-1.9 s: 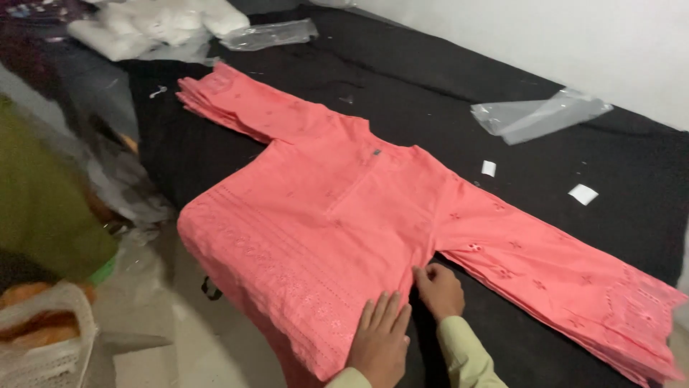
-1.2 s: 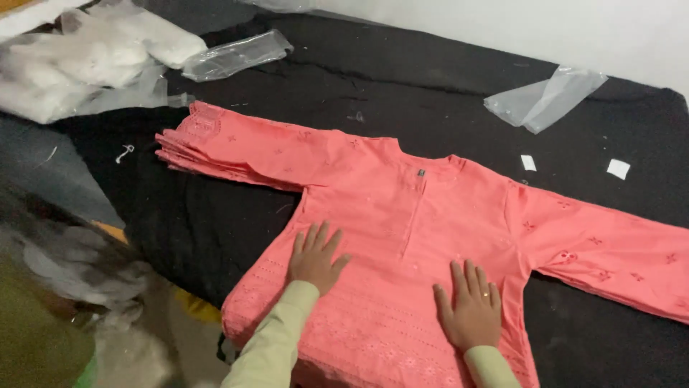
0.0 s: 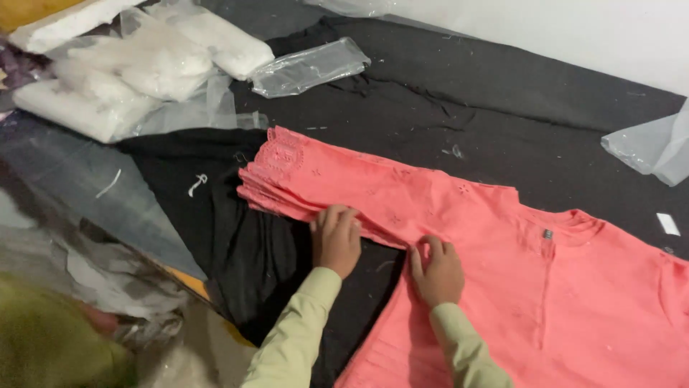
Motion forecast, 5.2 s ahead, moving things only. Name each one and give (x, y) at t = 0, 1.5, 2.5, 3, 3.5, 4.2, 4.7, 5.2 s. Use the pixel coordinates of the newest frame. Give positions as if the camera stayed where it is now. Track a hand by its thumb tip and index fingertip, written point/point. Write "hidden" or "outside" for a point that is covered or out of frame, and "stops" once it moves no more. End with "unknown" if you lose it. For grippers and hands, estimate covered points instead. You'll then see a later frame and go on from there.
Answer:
stack of pink embroidered tunics: (541, 318) (531, 303) (526, 283) (522, 283) (528, 287) (499, 260) (504, 270) (519, 282)
left hand: (357, 223)/(357, 215) (260, 178)/(256, 172) (249, 183)/(242, 191) (257, 176)/(246, 190) (250, 196)/(242, 197) (278, 146)/(272, 146) (271, 133)/(270, 136) (250, 174)/(250, 159)
right hand: (415, 250)/(423, 242) (426, 188)/(433, 175) (418, 170)/(417, 169) (375, 183)/(367, 181) (383, 186)/(383, 172) (272, 181)/(264, 173) (265, 199)/(263, 195) (414, 228)/(415, 222)

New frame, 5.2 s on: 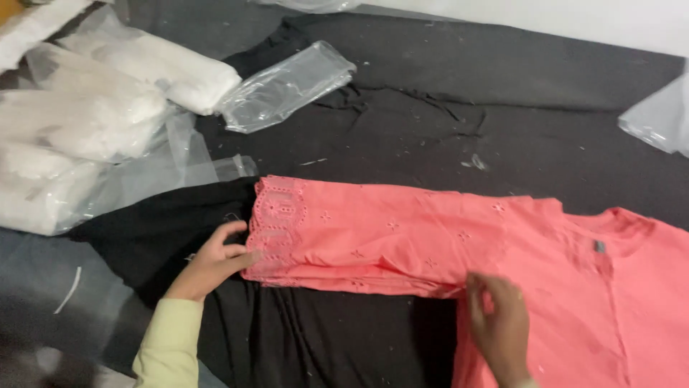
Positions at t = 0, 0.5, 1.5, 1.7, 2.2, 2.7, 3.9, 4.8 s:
stack of pink embroidered tunics: (608, 334) (619, 358) (627, 372) (624, 369) (624, 365) (612, 356) (606, 333) (612, 349)
left hand: (257, 253)/(247, 226) (253, 256)/(260, 246) (254, 234)/(258, 230) (251, 233)/(254, 233) (250, 251)/(246, 220) (248, 246)/(250, 240) (249, 261)/(268, 253) (435, 282)/(420, 251)
right hand: (471, 285)/(470, 277) (459, 263)/(466, 266) (463, 304)/(460, 286) (464, 303)/(462, 283) (463, 304)/(461, 281) (441, 282)/(448, 278) (398, 217)/(402, 214) (441, 250)/(444, 226)

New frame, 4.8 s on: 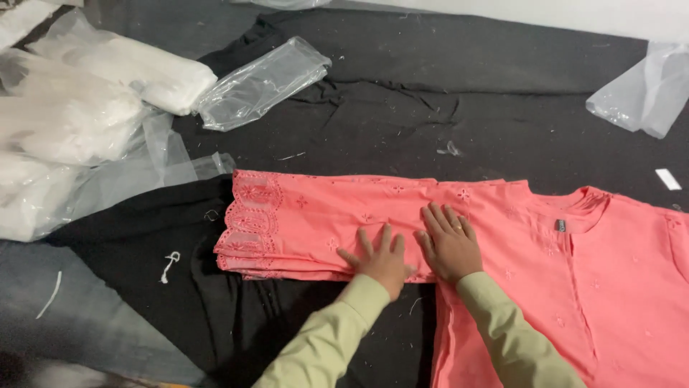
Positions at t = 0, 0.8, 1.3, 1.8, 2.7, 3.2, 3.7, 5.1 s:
left hand: (413, 265)/(399, 237) (409, 249)/(414, 241) (428, 271)/(426, 271) (422, 262)/(424, 265) (299, 257)/(315, 223) (361, 210)/(329, 190) (323, 202)/(340, 189) (573, 306)/(558, 274)
right hand: (420, 235)/(423, 212) (455, 268)/(456, 263) (448, 281)/(447, 275) (443, 278)/(447, 274) (433, 294)/(427, 272) (420, 225)/(434, 204) (459, 236)/(457, 210) (604, 325)/(596, 293)

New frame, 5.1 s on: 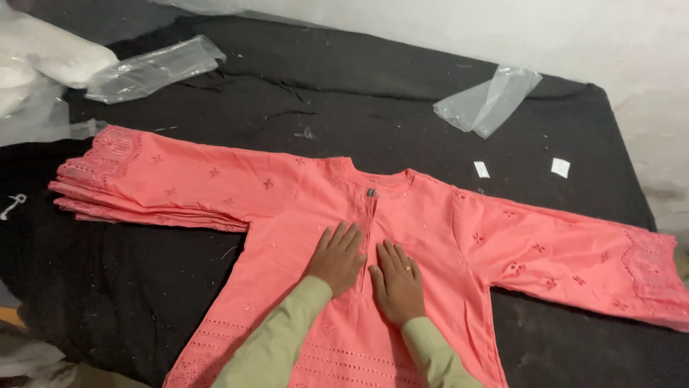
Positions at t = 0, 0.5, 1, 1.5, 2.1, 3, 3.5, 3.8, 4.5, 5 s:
stack of pink embroidered tunics: (364, 269) (364, 269) (364, 269) (364, 269) (364, 269) (387, 253) stops
left hand: (361, 255)/(360, 231) (363, 218)/(365, 199) (365, 219)/(372, 197) (374, 209)/(375, 191) (394, 181)/(389, 170) (415, 195)/(422, 178) (408, 198)/(419, 203) (404, 201)/(415, 188) (408, 203)/(418, 191) (406, 210)/(418, 202)
right hand: (373, 267)/(379, 244) (385, 228)/(389, 209) (383, 223)/(380, 202) (390, 223)/(392, 206) (397, 191)/(419, 175) (425, 199)/(427, 202) (425, 181)/(427, 174) (430, 183)/(427, 180) (435, 194)/(433, 191) (432, 186)/(430, 182)

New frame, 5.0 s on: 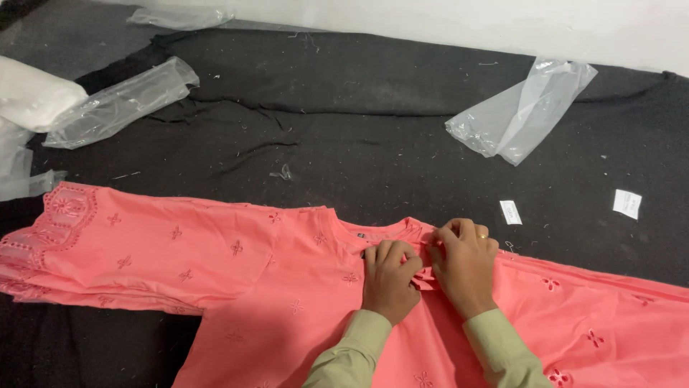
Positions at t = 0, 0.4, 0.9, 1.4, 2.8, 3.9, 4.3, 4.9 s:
stack of pink embroidered tunics: (375, 336) (374, 336) (370, 334) (366, 336) (366, 328) (351, 355) stops
left hand: (399, 283)/(414, 276) (397, 278)/(415, 276) (404, 272)/(419, 258) (405, 275)/(420, 258) (409, 288)/(419, 250) (353, 274)/(323, 240) (354, 253)/(319, 216) outside
right hand: (436, 247)/(433, 242) (430, 248)/(433, 246) (431, 277)/(428, 283) (438, 248)/(435, 249) (433, 263)/(435, 270) (374, 282)/(407, 248) (374, 268)/(412, 231) outside/(387, 385)

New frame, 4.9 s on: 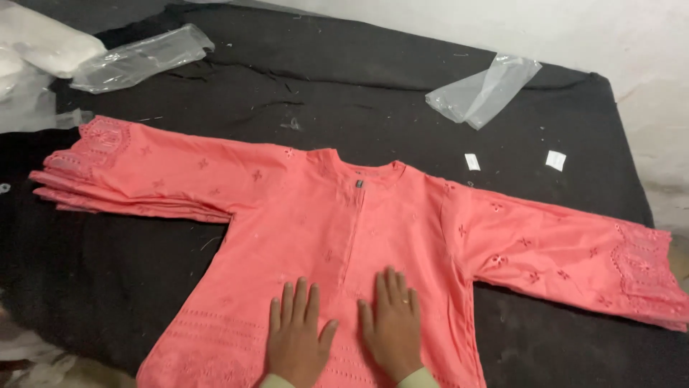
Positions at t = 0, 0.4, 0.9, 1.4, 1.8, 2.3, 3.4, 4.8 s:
stack of pink embroidered tunics: (347, 264) (347, 264) (347, 264) (347, 268) (356, 267) (351, 272) (345, 274) (347, 279)
left hand: (338, 318)/(315, 283) (349, 301)/(347, 269) (312, 302)/(299, 269) (236, 266)/(221, 249) (238, 225)/(229, 228) (242, 246)/(231, 233) (200, 308)/(188, 307) (195, 310)/(204, 298)
right hand: (362, 300)/(380, 269) (363, 301)/(384, 275) (357, 318)/(381, 287) (447, 307)/(470, 296) (464, 267)/(480, 290) (451, 303)/(471, 298) outside outside

